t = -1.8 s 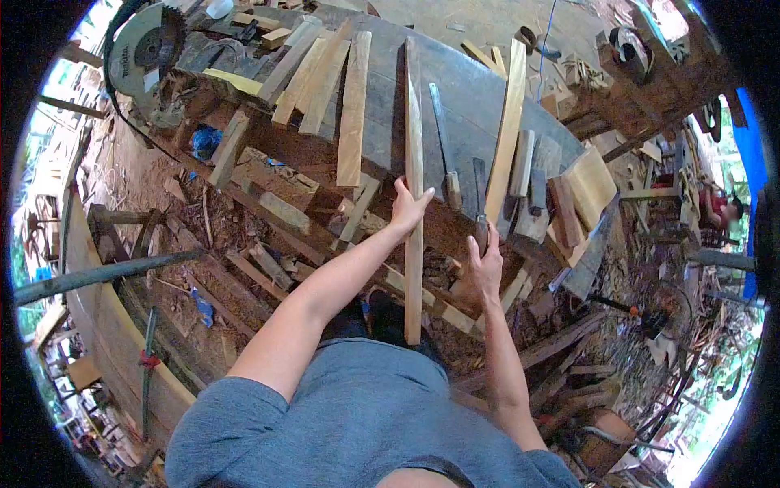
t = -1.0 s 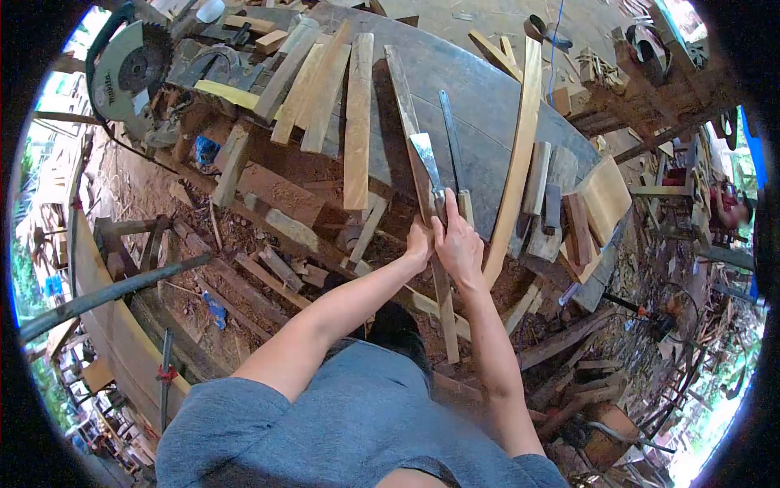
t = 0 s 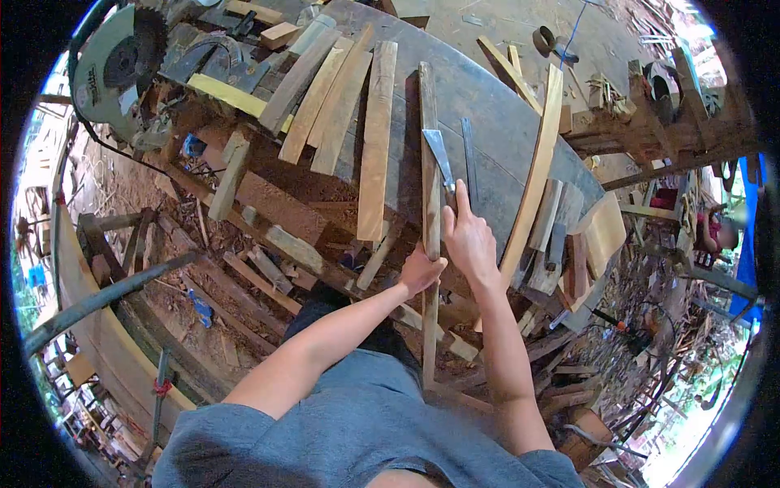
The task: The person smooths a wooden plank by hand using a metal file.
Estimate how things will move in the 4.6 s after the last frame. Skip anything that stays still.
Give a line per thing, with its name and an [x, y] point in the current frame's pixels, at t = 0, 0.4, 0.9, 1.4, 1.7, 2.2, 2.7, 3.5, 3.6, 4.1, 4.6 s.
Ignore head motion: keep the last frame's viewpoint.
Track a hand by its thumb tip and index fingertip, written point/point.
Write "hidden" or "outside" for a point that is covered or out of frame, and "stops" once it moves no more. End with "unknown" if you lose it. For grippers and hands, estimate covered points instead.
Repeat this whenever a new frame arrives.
long narrow wooden plank: [431, 220] [432, 218] [434, 216] [434, 217] [432, 225] [430, 220] [426, 239] [424, 224] [425, 216] [426, 213] [417, 201]
flat metal scraper with wooden handle: [448, 182] [446, 159] [438, 125] [437, 103] [437, 115] [440, 134] [422, 152] [424, 175] [435, 165] [440, 150] [423, 125]
left hand: [444, 258]/[433, 250] [444, 260]/[430, 245] [446, 263]/[431, 254] [447, 260]/[432, 266] [446, 268]/[430, 283] [446, 256]/[429, 246] [439, 256]/[426, 243] [441, 266]/[423, 249] [441, 259]/[421, 246] [438, 255]/[422, 243] [432, 240]/[423, 243]
right hand: [447, 204]/[462, 179] [444, 181]/[460, 159] [436, 150]/[452, 132] [434, 126]/[450, 106] [430, 139]/[450, 116] [447, 154]/[436, 144] [432, 166]/[427, 171] [423, 199]/[437, 180] [428, 192]/[449, 168] [437, 173]/[454, 149] [421, 152]/[437, 129]

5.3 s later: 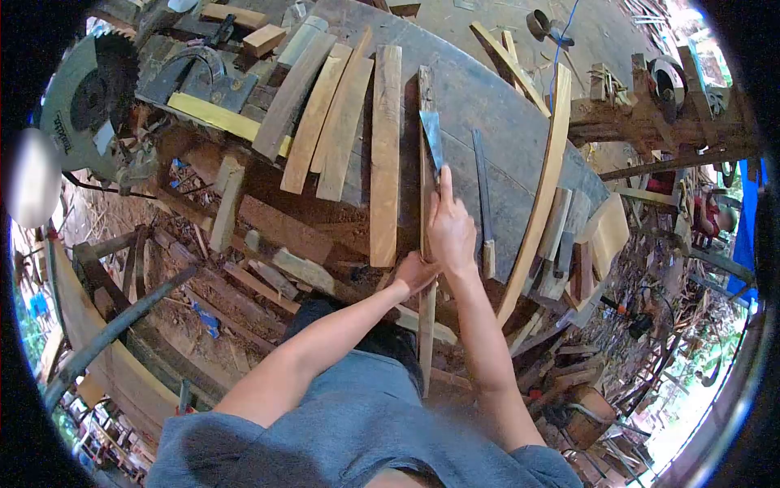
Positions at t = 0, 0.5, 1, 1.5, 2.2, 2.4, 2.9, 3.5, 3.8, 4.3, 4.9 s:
long narrow wooden plank: [425, 222] [428, 238] [445, 253] [436, 247] [438, 252] [437, 253] [430, 243] [432, 254] stops
flat metal scraper with wooden handle: [439, 166] [439, 148] [448, 144] [445, 134] [442, 132] [442, 129] [440, 158] [440, 135] [444, 152] [442, 151] [435, 119]
left hand: [446, 262]/[437, 266] [446, 275]/[432, 280] [465, 295]/[454, 291] [457, 286]/[443, 284] [460, 296]/[448, 297] [460, 296]/[446, 294] [450, 279]/[439, 278] [452, 295]/[442, 294] [453, 297]/[442, 297] [449, 297]/[438, 298] [448, 282]/[435, 286]
right hand: [436, 196]/[450, 167] [437, 177]/[449, 151] [449, 172]/[456, 146] [451, 159]/[454, 136] [446, 155]/[452, 137] [445, 148]/[452, 131] [443, 186]/[451, 163] [441, 161]/[448, 138] [449, 171]/[453, 150] [445, 176]/[452, 154] [434, 143]/[441, 121]

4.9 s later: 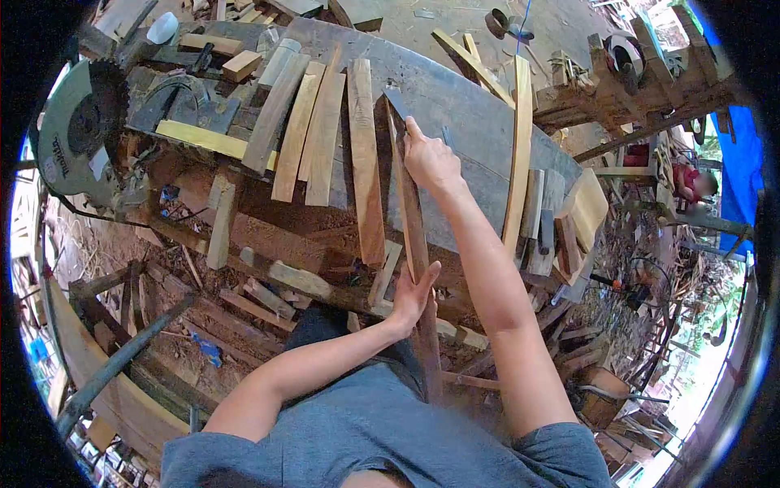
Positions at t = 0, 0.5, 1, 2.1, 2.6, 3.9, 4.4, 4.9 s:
flat metal scraper with wooden handle: [406, 118] [407, 132] [410, 150] [411, 149] [415, 179] [420, 179] [426, 183] [421, 172]
left hand: [438, 264]/[427, 272] [438, 263]/[426, 268] [427, 254]/[423, 257] [434, 266]/[426, 272] [430, 251]/[422, 254] [436, 257]/[424, 262] [439, 257]/[430, 265] [442, 258]/[432, 264]
right hand: [408, 140]/[411, 120] [410, 152]/[414, 133] [411, 176]/[416, 154] [418, 178]/[422, 154] [423, 213]/[426, 182] [426, 211]/[427, 182] [432, 215]/[432, 188] [432, 201]/[429, 172]

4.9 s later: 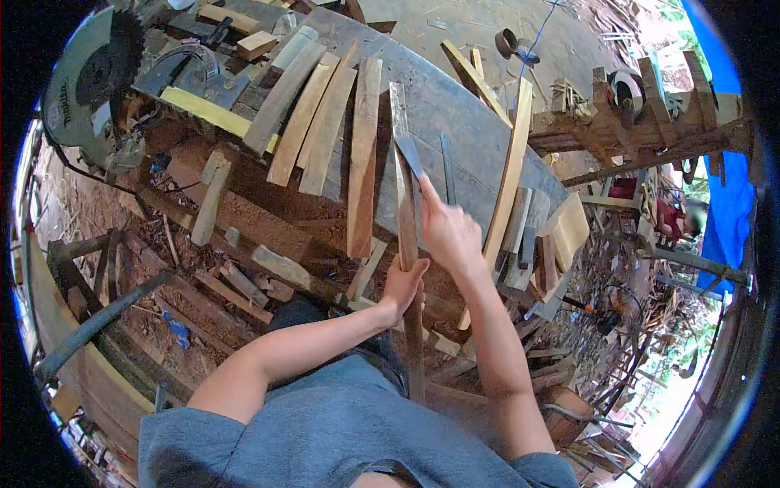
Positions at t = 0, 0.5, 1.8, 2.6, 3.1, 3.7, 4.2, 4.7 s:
flat metal scraper with wooden handle: [419, 174] [409, 137] [421, 180] [417, 139] [426, 150] [423, 126] [427, 141] [429, 135]
left hand: [427, 259]/[416, 265] [428, 258]/[417, 265] [425, 260]/[416, 264] [429, 269]/[418, 274] [432, 273]/[417, 278] [433, 277]/[418, 282] [435, 282]/[420, 286] [434, 283]/[419, 287]
right hand: [426, 203]/[426, 176] [409, 163]/[414, 137] [426, 211]/[427, 182] [417, 162]/[421, 141] [429, 173]/[432, 156] [426, 142]/[429, 127] [429, 160]/[433, 144] [428, 153]/[432, 140]

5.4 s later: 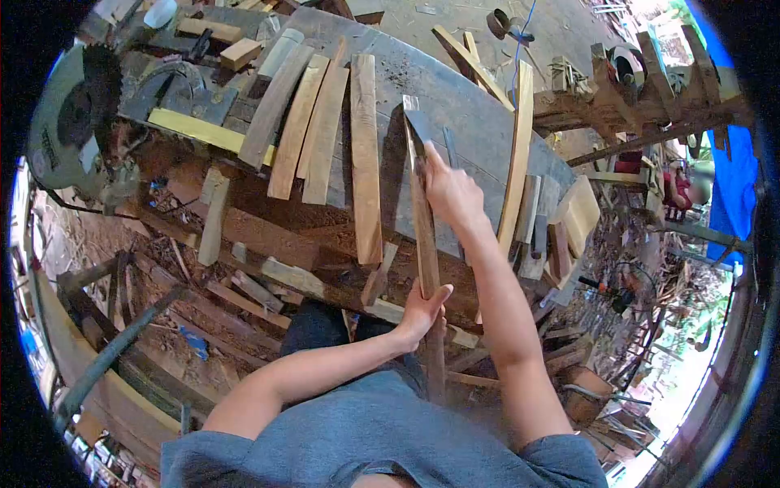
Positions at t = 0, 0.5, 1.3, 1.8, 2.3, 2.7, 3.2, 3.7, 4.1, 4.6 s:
long narrow wooden plank: [425, 248] [427, 247] [419, 230] [417, 227] [425, 235] [427, 238] [429, 241] [426, 239] [425, 237] [430, 242]
flat metal scraper with wooden handle: [425, 143] [442, 198] [434, 185] [434, 206] [440, 214] [448, 220] [451, 227] [448, 214] [448, 218] [440, 181]
left hand: [452, 285]/[441, 290] [451, 278]/[439, 280] [435, 251]/[428, 252] [430, 236]/[436, 245] [440, 254]/[445, 266] [443, 259]/[448, 272] [442, 259]/[448, 277] [445, 259]/[444, 271] [441, 252]/[440, 257] [452, 262]/[445, 265]
right hand: [429, 166]/[431, 145] [449, 233]/[448, 203] [441, 220]/[442, 188] [441, 246]/[442, 212] [448, 256]/[447, 222] [456, 259]/[455, 226] [457, 266]/[459, 233] [457, 251]/[457, 219] [451, 255]/[452, 221] [449, 217]/[448, 187]

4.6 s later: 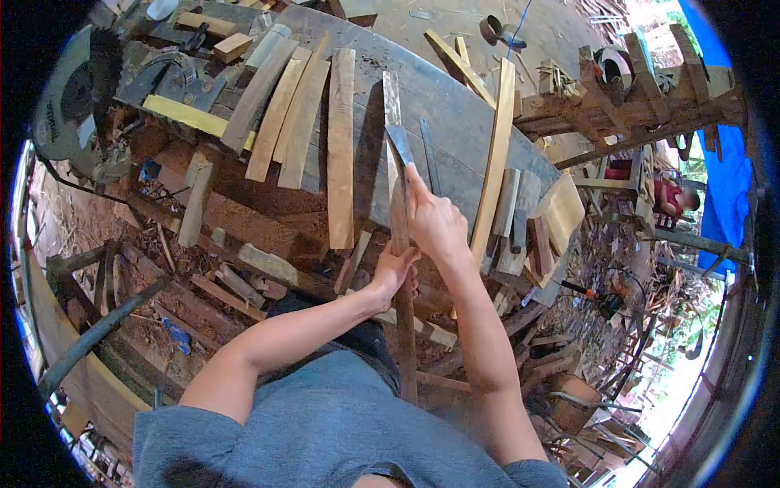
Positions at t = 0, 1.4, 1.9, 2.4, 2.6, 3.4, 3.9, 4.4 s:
long narrow wooden plank: [400, 227] [406, 239] [410, 240] [413, 247] [413, 252] [404, 246] stops
flat metal scraper with wooden handle: [407, 162] [416, 186] [421, 193] [423, 189] [421, 144] [416, 147] [412, 130] [410, 136]
left hand: [421, 247]/[415, 251] [425, 261]/[415, 263] [429, 269]/[417, 269] [430, 286]/[421, 283] [430, 297]/[422, 295] [422, 289]/[411, 284] [422, 301]/[413, 296] [427, 298]/[417, 296]
right hand: [415, 197]/[416, 169] [424, 222]/[425, 189] [427, 221]/[428, 192] [428, 219]/[429, 197] [423, 167]/[425, 148] [420, 174]/[423, 152] [414, 143]/[417, 125] [412, 162]/[415, 140]

